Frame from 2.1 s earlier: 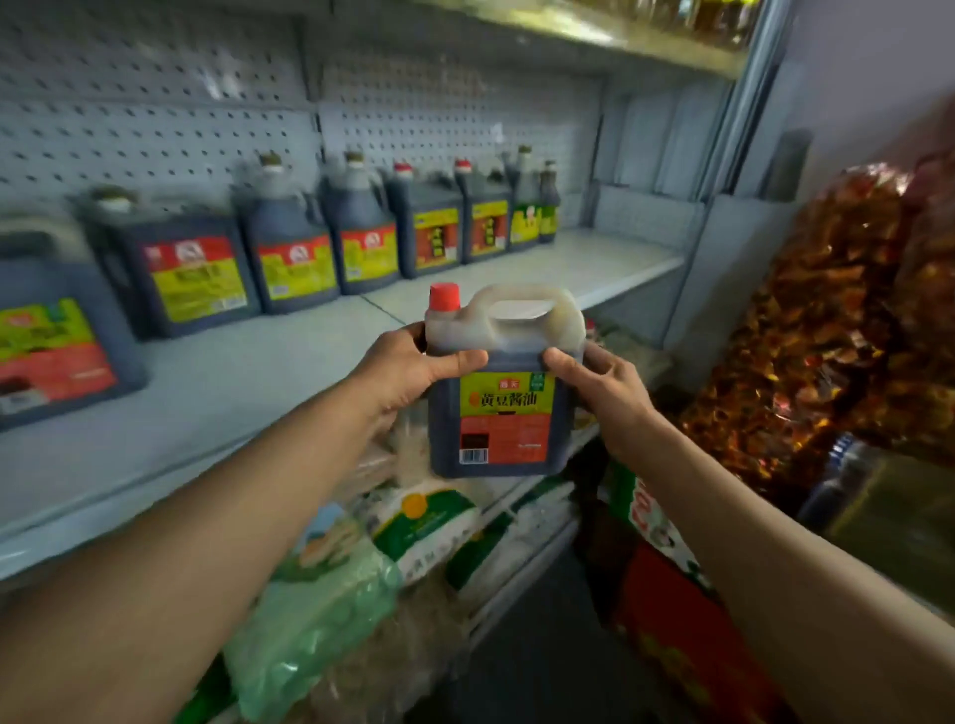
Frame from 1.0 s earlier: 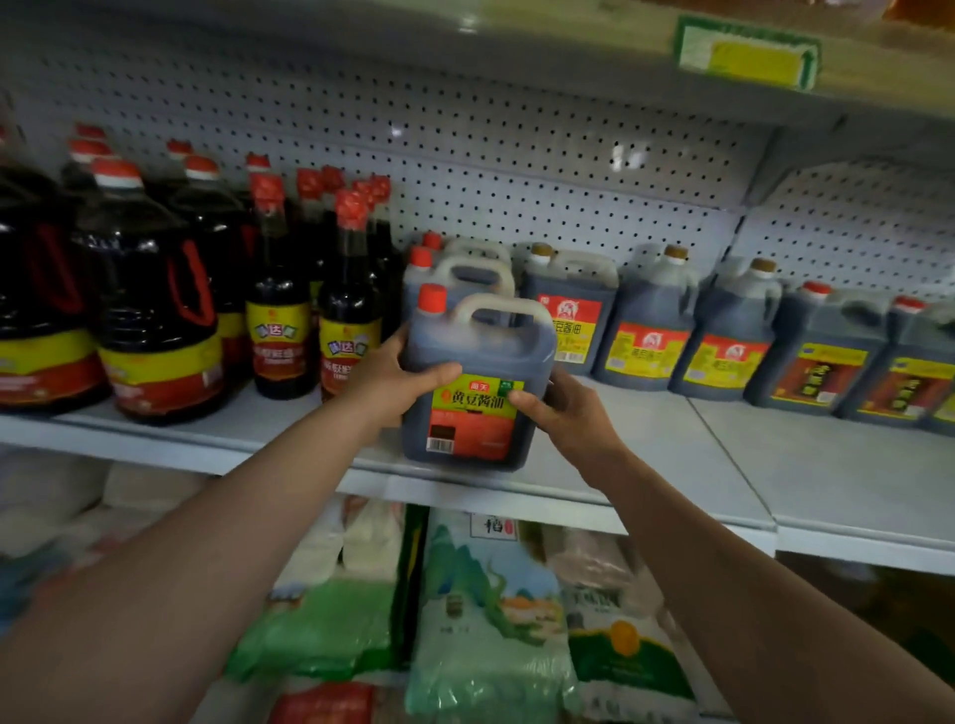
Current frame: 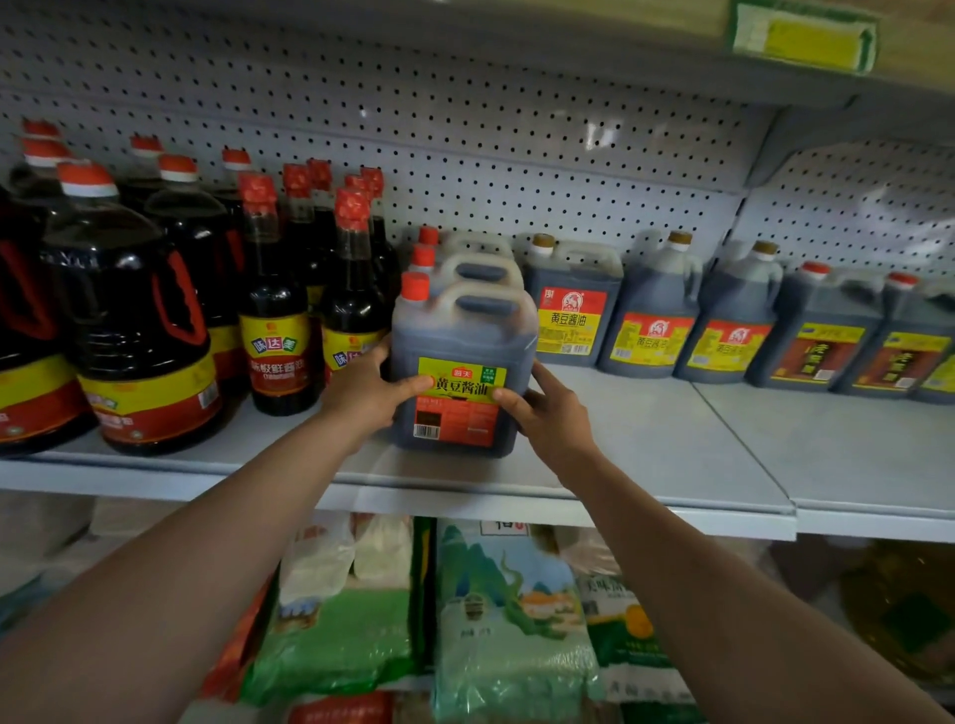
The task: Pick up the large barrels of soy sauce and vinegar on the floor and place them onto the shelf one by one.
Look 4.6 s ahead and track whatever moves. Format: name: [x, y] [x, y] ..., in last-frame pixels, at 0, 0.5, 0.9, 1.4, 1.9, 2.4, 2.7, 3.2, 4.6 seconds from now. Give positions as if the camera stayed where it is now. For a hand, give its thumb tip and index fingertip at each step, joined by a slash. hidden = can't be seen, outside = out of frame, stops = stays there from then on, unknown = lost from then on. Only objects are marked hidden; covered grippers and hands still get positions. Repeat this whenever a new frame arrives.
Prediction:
left hand: [431, 377]/[406, 338] [472, 352]/[418, 281] [717, 432]/[701, 359] outside outside outside outside outside outside
right hand: [492, 390]/[519, 354] [554, 378]/[579, 368] [758, 455]/[811, 412] outside outside outside outside outside outside

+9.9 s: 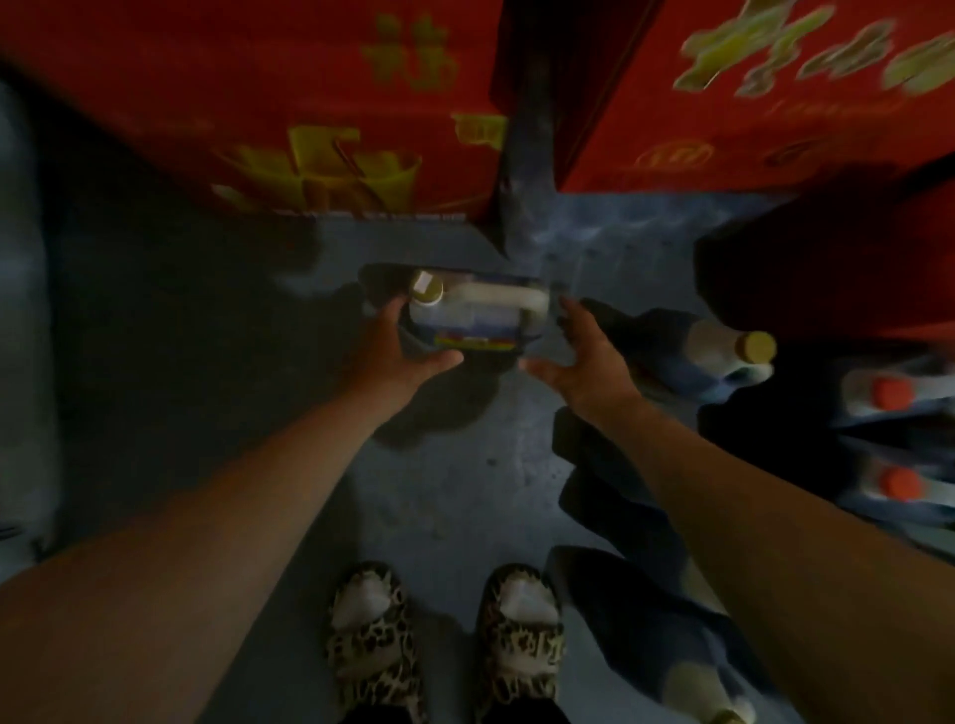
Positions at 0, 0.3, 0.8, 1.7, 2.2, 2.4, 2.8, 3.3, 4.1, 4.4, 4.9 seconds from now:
rectangular gold-capped soy sauce jug: [477, 313] [478, 309] [467, 350] hidden hidden hidden hidden hidden hidden hidden hidden
left hand: [474, 352]/[416, 297] [453, 338]/[419, 277] [447, 381]/[428, 326] unknown
right hand: [514, 362]/[557, 300] [508, 347]/[537, 290] [498, 372]/[516, 316] unknown

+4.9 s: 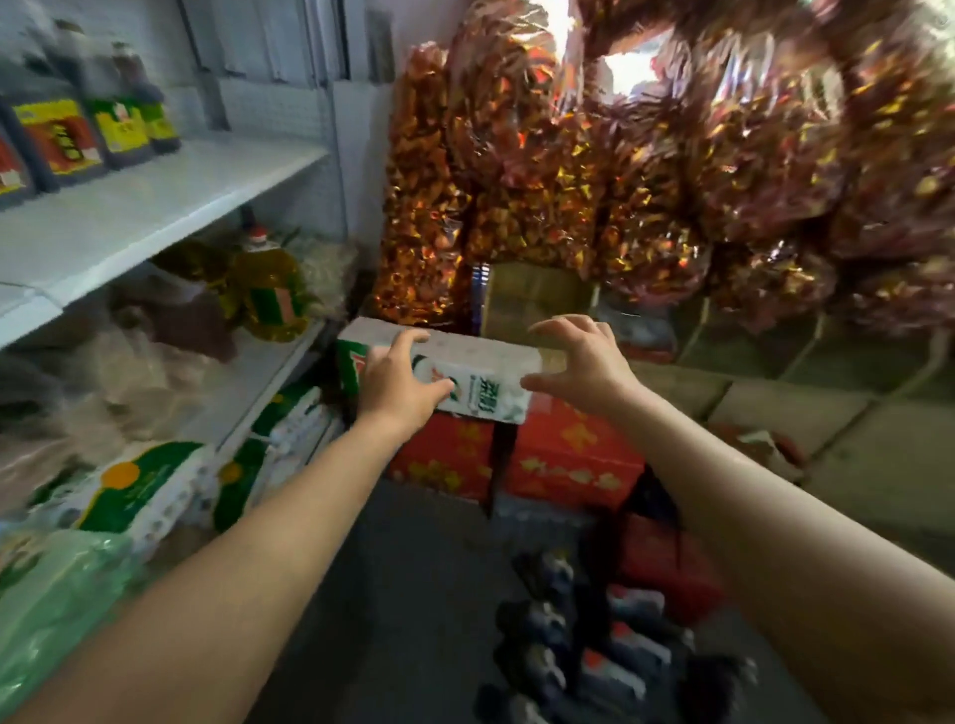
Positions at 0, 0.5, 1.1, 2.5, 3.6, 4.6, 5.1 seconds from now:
rounded gold-capped soy sauce jug: [510, 708] [510, 708] [510, 708] outside [299, 532] outside outside
left hand: [455, 384]/[427, 338] [546, 486]/[531, 441] [532, 697]/[519, 662] outside/[503, 693] [298, 535]/[284, 506] outside outside
right hand: [524, 381]/[534, 331] [599, 517]/[622, 482] outside/[594, 715] outside [326, 547]/[329, 536] outside outside

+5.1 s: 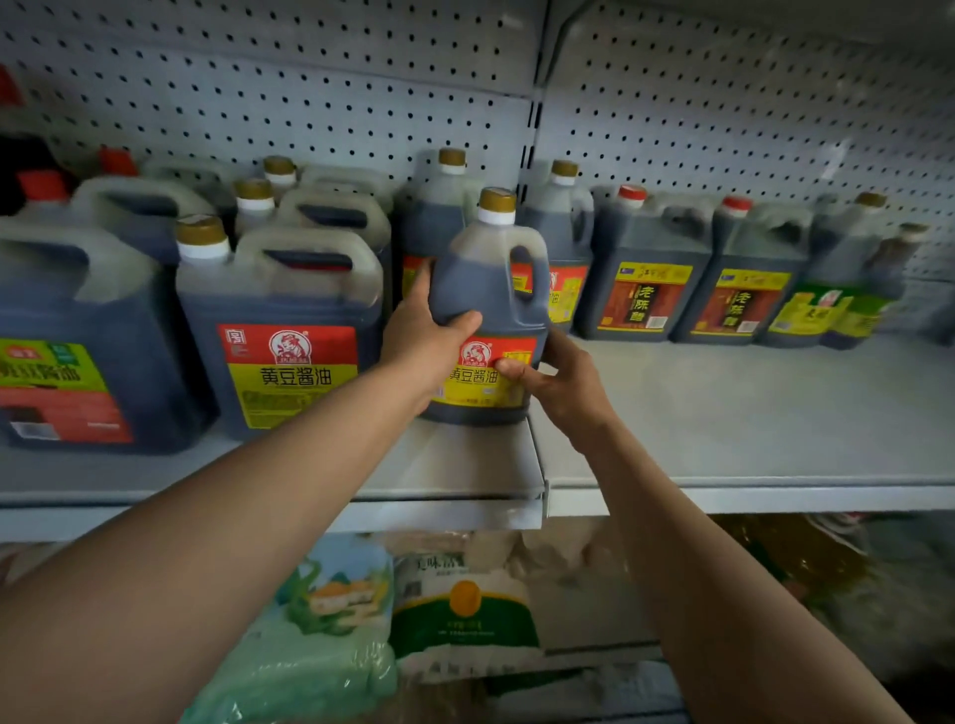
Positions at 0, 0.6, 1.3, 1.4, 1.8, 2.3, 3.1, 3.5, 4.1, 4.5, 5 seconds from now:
rounded gold-capped soy sauce jug: [483, 316] [466, 289] [452, 272] stops
left hand: [477, 310]/[433, 258] [451, 283]/[404, 237] [556, 418]/[502, 360] [581, 519]/[552, 434] outside unknown
right hand: [496, 362]/[515, 330] [477, 333]/[492, 305] [601, 477]/[674, 435] [643, 612]/[743, 565] unknown

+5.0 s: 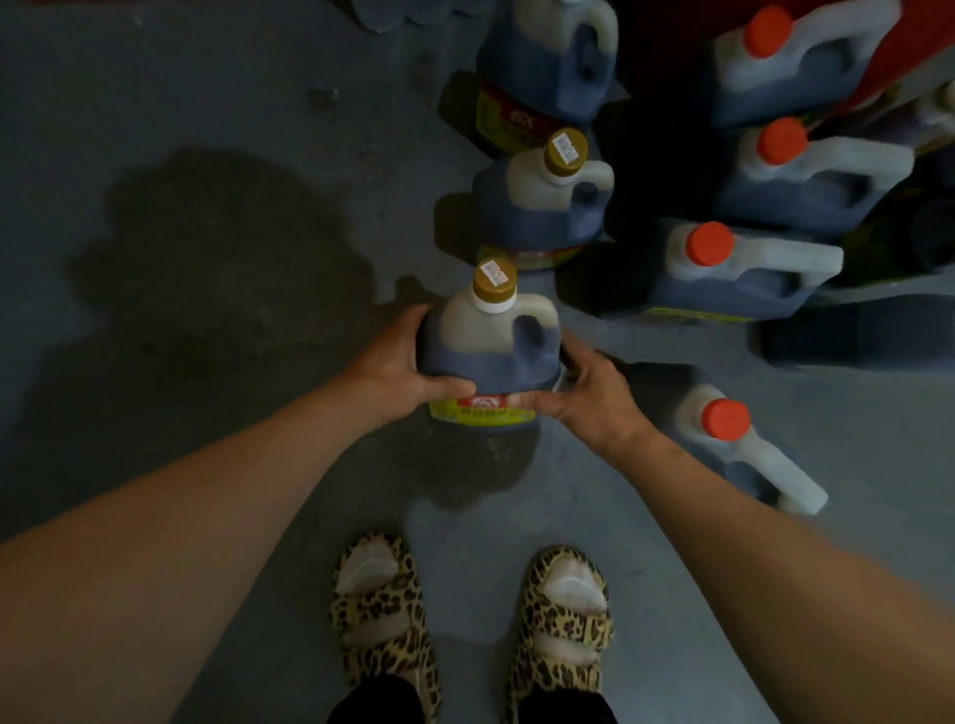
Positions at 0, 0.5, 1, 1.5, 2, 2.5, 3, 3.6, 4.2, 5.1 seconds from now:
rounded gold-capped soy sauce jug: [488, 354] [285, 343] hidden hidden hidden hidden hidden hidden hidden hidden
left hand: [483, 395]/[444, 311] [199, 462]/[203, 237] unknown
right hand: [515, 396]/[536, 328] [360, 451]/[416, 244] unknown

